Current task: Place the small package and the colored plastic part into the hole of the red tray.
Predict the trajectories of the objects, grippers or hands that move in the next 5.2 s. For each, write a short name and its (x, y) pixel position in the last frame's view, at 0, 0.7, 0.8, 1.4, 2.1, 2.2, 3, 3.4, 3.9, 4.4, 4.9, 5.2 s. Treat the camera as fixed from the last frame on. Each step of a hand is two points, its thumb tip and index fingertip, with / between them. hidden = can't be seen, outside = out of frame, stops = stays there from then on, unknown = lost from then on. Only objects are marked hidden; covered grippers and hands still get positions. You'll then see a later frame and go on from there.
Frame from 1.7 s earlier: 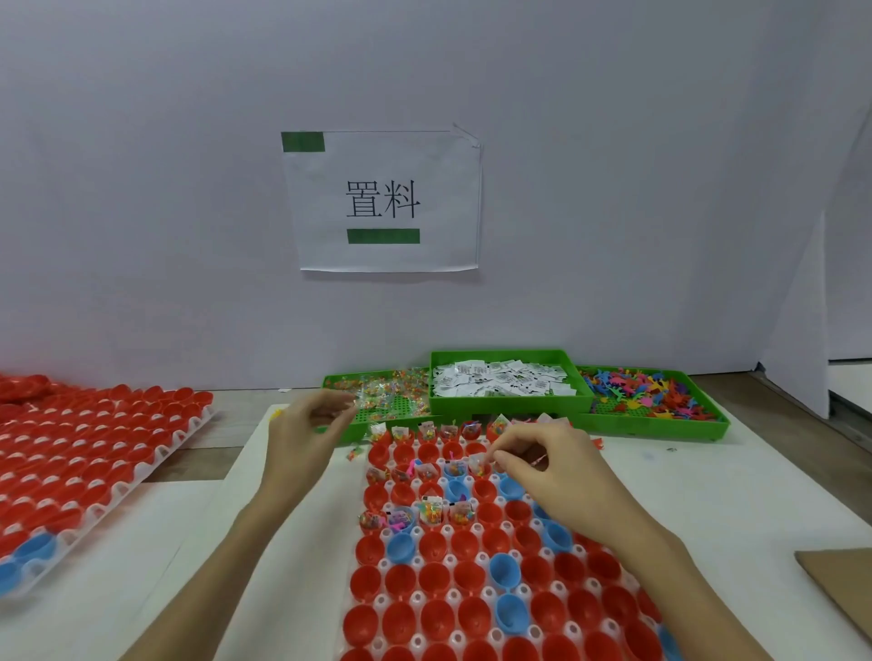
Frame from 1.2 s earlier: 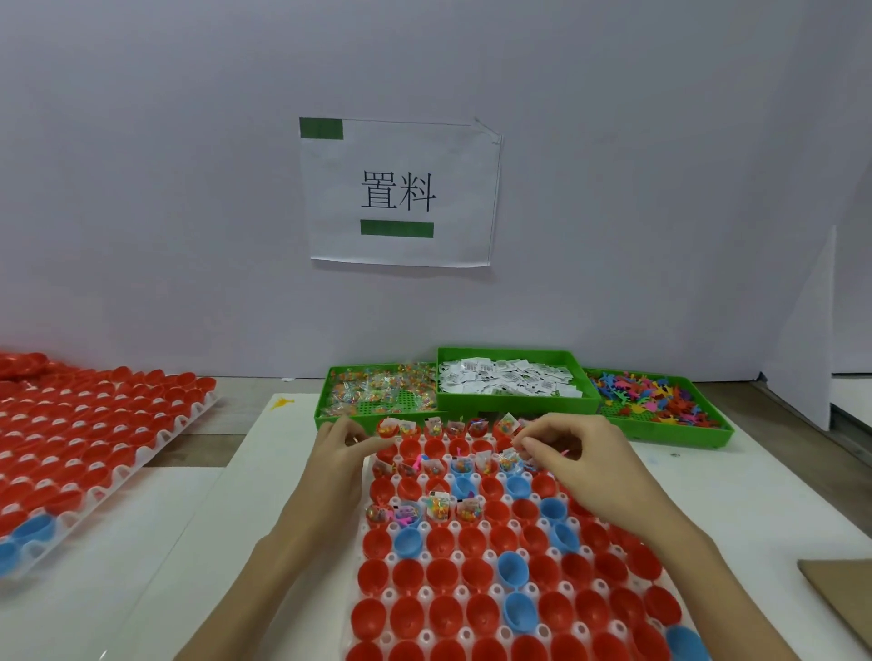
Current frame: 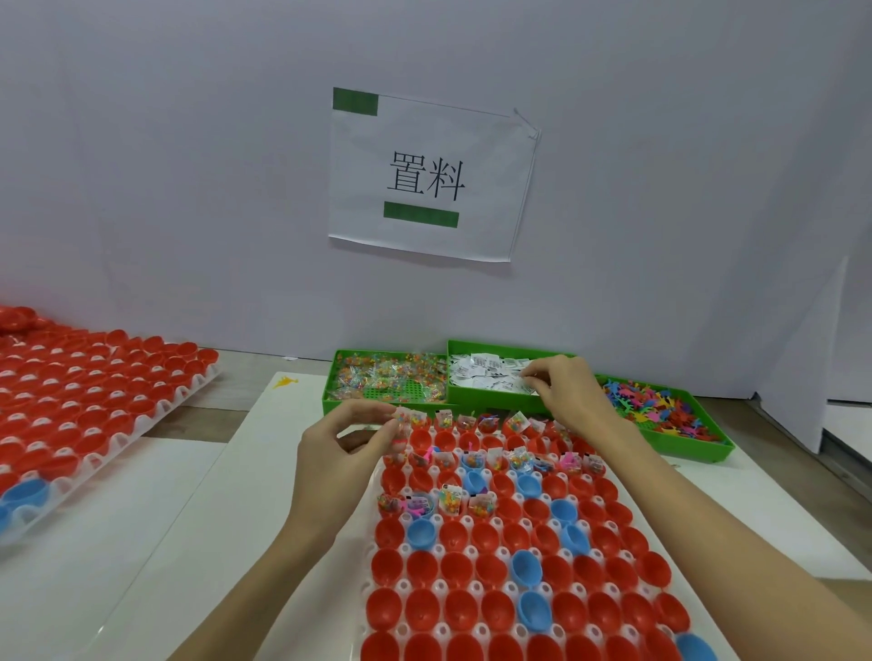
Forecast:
small clear candy packet: (401, 427) (452, 457) (454, 456) (452, 456) (473, 457) (476, 461) (489, 481) (489, 488) (479, 476) (482, 482) (496, 488) (497, 484)
small white paper slip: hidden (517, 384) (528, 371) (546, 376) (482, 451) (484, 453) (494, 477) (496, 482) (487, 473) (489, 479) (499, 484) (501, 482)
small red plastic toy: hidden hidden hidden hidden hidden hidden hidden hidden hidden (615, 396) (507, 463) (505, 467)
left hand: (397, 423)/(393, 411) (450, 456)/(453, 442) (449, 455)/(452, 443) (444, 455)/(448, 444) (470, 454)/(467, 451) (475, 460)/(473, 450) (490, 486)/(489, 458) (483, 484)/(484, 478) (474, 478)/(474, 470) (476, 480)/(475, 474) (494, 490)/(497, 477) (496, 494)/(498, 474)
right hand: (529, 376)/(522, 371) (525, 378)/(520, 376) (538, 364)/(534, 363) (550, 376)/(546, 347) (488, 443)/(478, 443) (494, 446)/(482, 446) (495, 488)/(490, 459) (580, 378)/(570, 381) (638, 422)/(626, 416) (619, 394)/(614, 390) (511, 467)/(509, 442) (510, 467)/(507, 466)

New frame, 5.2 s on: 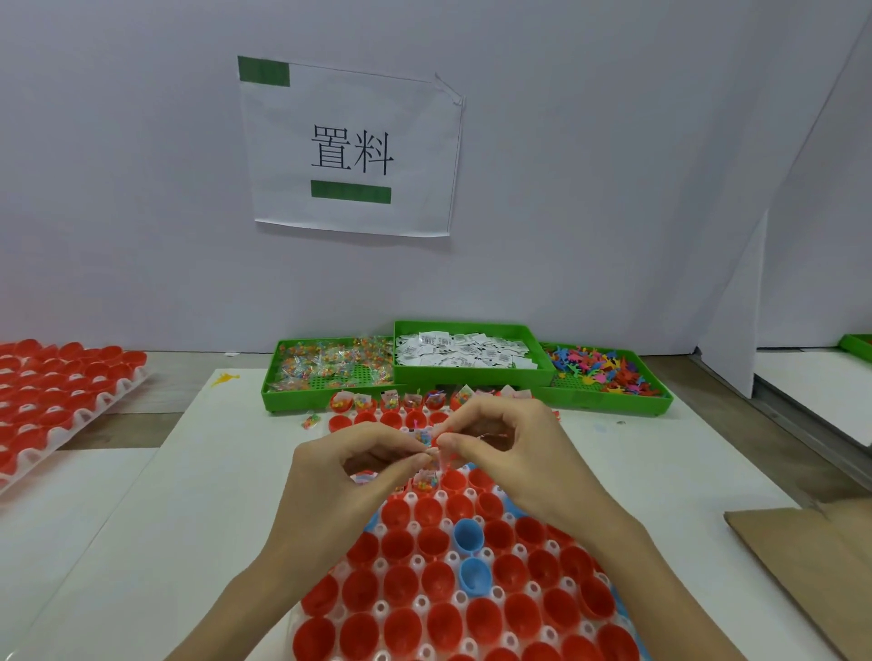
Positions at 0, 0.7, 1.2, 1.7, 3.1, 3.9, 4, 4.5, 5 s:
small clear candy packet: (428, 457) (458, 467) (455, 477) stops
small white paper slip: (432, 454) hidden hidden (459, 473) stops
small red plastic toy: (436, 439) (460, 456) (455, 471) (458, 482) hidden hidden hidden hidden hidden
left hand: (425, 466)/(427, 446) (471, 462)/(459, 461) (465, 477)/(461, 471) (464, 474)/(455, 469) (354, 381)/(348, 379) (350, 359)/(349, 357) (362, 356)/(363, 351) (349, 358)/(357, 354) (347, 357)/(355, 354)
right hand: (441, 438)/(438, 437) (465, 467)/(463, 455) (461, 466)/(451, 465) (466, 459)/(461, 457) (489, 424)/(476, 428) (498, 403)/(484, 400) (480, 389)/(468, 386) (408, 362)/(414, 358) (414, 360)/(424, 358)

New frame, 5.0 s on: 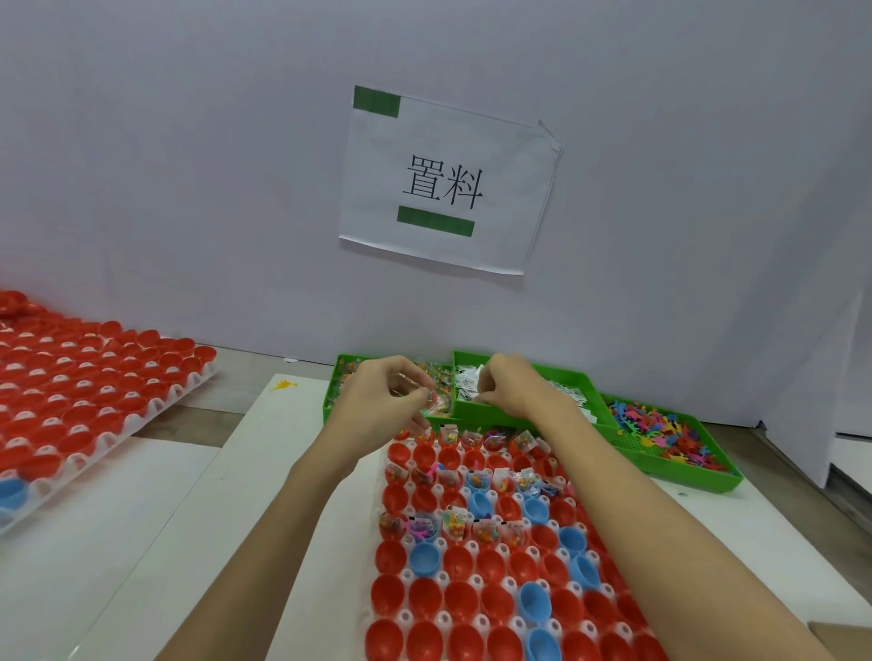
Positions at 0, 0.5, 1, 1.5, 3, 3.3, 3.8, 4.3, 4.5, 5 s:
small clear candy packet: (432, 397) (440, 401) (473, 408) (535, 423) (540, 438) (543, 441) (557, 456) (551, 514) (545, 528) (540, 533)
small white paper slip: hidden (483, 388) (493, 398) (542, 432) (542, 448) (545, 450) (563, 465) hidden hidden hidden
small green plastic toy: hidden hidden hidden hidden hidden (640, 412) (563, 442) (556, 502) (549, 514) (546, 526)
left hand: (422, 388)/(430, 387) (428, 394)/(435, 392) (475, 400)/(468, 399) (537, 416)/(535, 409) (542, 429)/(547, 427) (545, 433)/(549, 430) (562, 454)/(561, 447) (566, 512)/(555, 508) (560, 524)/(548, 516) (543, 531)/(545, 529)
right hand: (474, 396)/(484, 394) (484, 389)/(497, 390) (505, 403)/(503, 416) (552, 430)/(541, 428) (638, 430)/(644, 436) (656, 421)/(654, 412) (576, 459)/(572, 448) (558, 516)/(558, 508) (548, 530)/(551, 514) (549, 537)/(548, 522)

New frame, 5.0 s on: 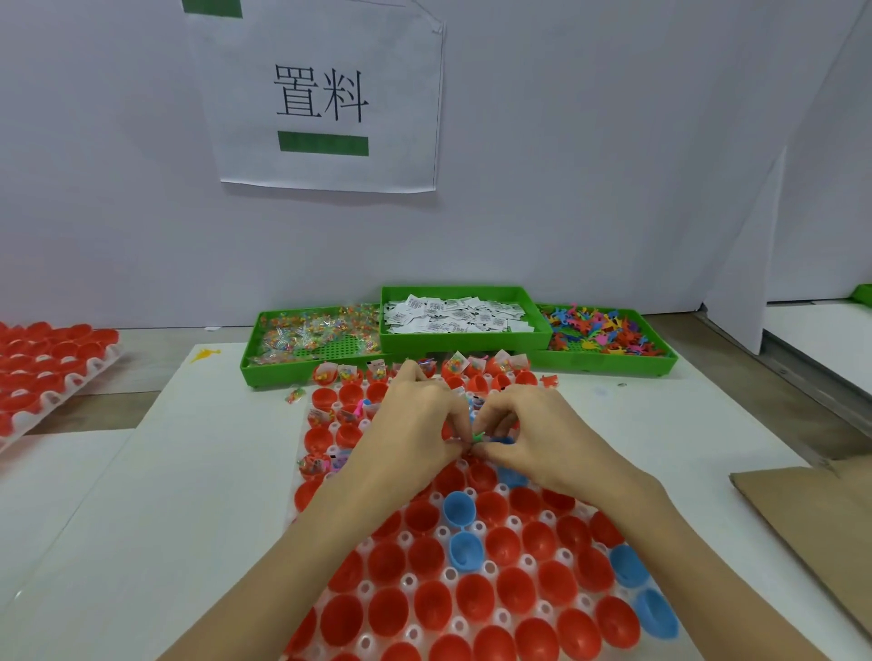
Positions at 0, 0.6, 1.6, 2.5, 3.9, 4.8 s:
small clear candy packet: hidden hidden hidden hidden (364, 327) (372, 347)
left hand: (469, 443)/(469, 440) (479, 436)/(485, 433) (484, 425)/(480, 428) (325, 338)/(322, 335) (360, 321)/(359, 317) (367, 336)/(365, 333)
right hand: (477, 447)/(475, 434) (476, 430)/(472, 441) (476, 420)/(479, 433) (499, 371)/(498, 396) (420, 329)/(431, 323) (457, 311)/(455, 280)

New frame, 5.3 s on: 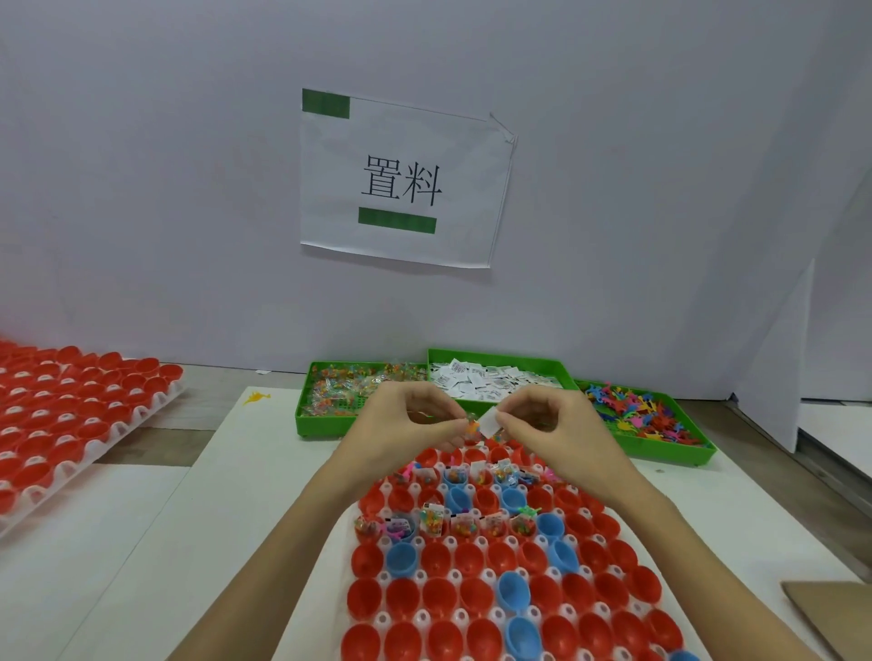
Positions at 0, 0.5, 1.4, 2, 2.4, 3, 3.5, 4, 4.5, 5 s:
small clear candy packet: (471, 429) (505, 459) (508, 451) (524, 455) (550, 472) (564, 513) (551, 517) (551, 523) stops
small white paper slip: (489, 423) (507, 447) (508, 442) (523, 448) (548, 467) (566, 506) (551, 509) (548, 514) stops
small blue plastic toy: hidden hidden hidden (602, 394) (554, 457) (573, 498) (562, 503) (560, 516) stops
left hand: (470, 425)/(463, 419) (506, 454)/(501, 444) (515, 445)/(501, 443) (530, 452)/(518, 446) (560, 473)/(543, 461) (577, 516)/(567, 489) (552, 514)/(554, 492) (555, 521)/(556, 499) (539, 503)/(550, 502) (540, 504)/(539, 502)
right hand: (498, 418)/(492, 417) (512, 447)/(503, 447) (615, 418)/(612, 409) (614, 383)/(611, 387) (559, 454)/(551, 454) (566, 504)/(569, 497) (554, 509)/(557, 501) (555, 527)/(550, 516) (550, 518)/(547, 514) (544, 522)/(551, 512)

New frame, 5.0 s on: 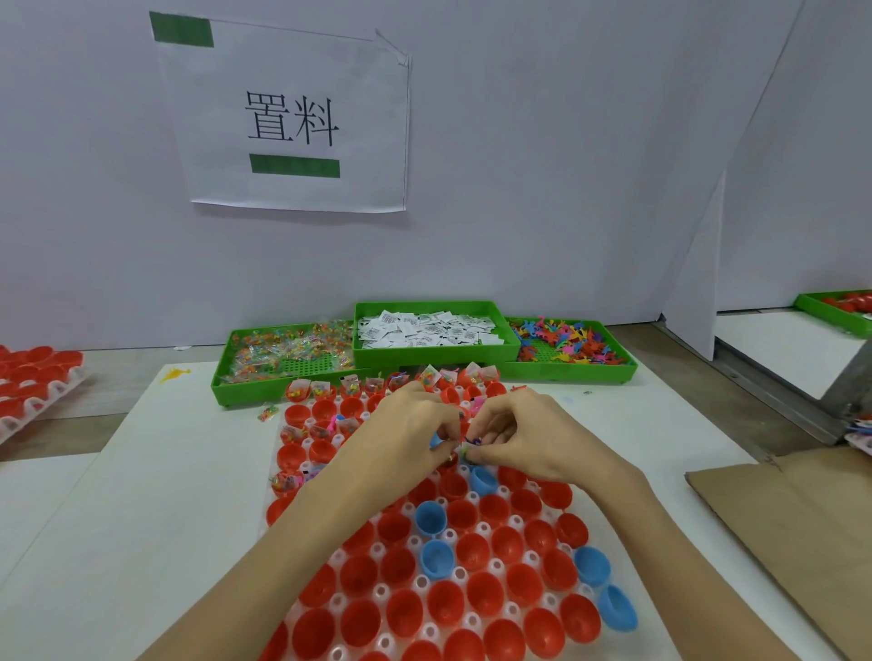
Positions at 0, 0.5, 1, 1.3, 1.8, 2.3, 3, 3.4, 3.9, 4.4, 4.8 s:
small clear candy packet: hidden hidden hidden hidden hidden (259, 362) (315, 324) (391, 348) (408, 377) (410, 370) (398, 369)
small white paper slip: hidden hidden hidden hidden hidden hidden (400, 310) (419, 336) (412, 386) (403, 379) (387, 384)
left hand: (458, 436)/(458, 434) (455, 434)/(455, 427) (357, 358)/(358, 363) (274, 363)/(271, 357) (264, 369)/(275, 359) (252, 363)/(254, 367) (309, 316)/(309, 314) (387, 341)/(387, 338) (407, 368)/(412, 364) (405, 359)/(403, 352) (393, 366)/(400, 357)
right hand: (463, 453)/(470, 442) (465, 455)/(470, 447) (479, 428)/(477, 430) (468, 450)/(471, 442) (461, 397)/(467, 416) (423, 323)/(422, 324) (410, 312)/(413, 320) (427, 339)/(421, 341) (419, 375)/(412, 380) (424, 359)/(413, 373) (540, 341)/(541, 340)

